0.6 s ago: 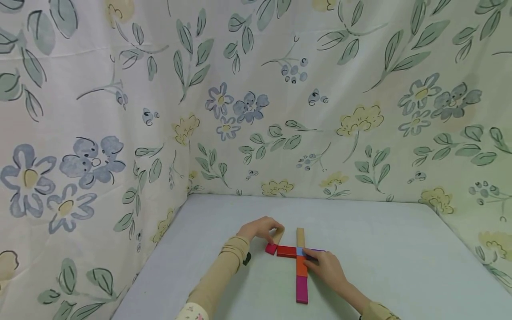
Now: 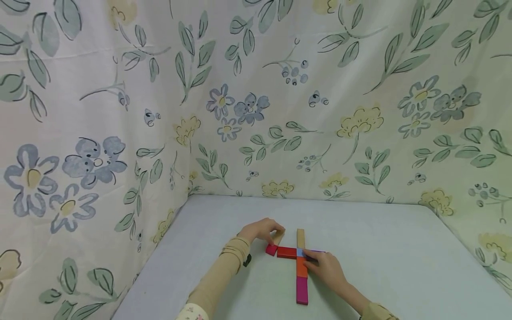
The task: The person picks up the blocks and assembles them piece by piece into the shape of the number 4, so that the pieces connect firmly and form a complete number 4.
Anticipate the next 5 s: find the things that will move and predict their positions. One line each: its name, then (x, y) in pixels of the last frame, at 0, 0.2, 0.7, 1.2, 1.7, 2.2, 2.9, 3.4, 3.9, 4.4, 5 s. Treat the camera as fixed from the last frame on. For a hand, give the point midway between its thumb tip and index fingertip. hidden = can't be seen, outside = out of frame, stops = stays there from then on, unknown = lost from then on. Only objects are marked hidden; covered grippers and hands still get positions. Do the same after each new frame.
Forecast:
green cube block: hidden hidden hidden (243, 236) (243, 236) (243, 236) (243, 236) (242, 237) (246, 233) (261, 222) (277, 218)
left hand: (280, 239) (280, 240) (281, 236) (268, 223) (250, 222) (240, 229) (242, 236) (241, 237) (244, 233) (258, 223) (275, 219)

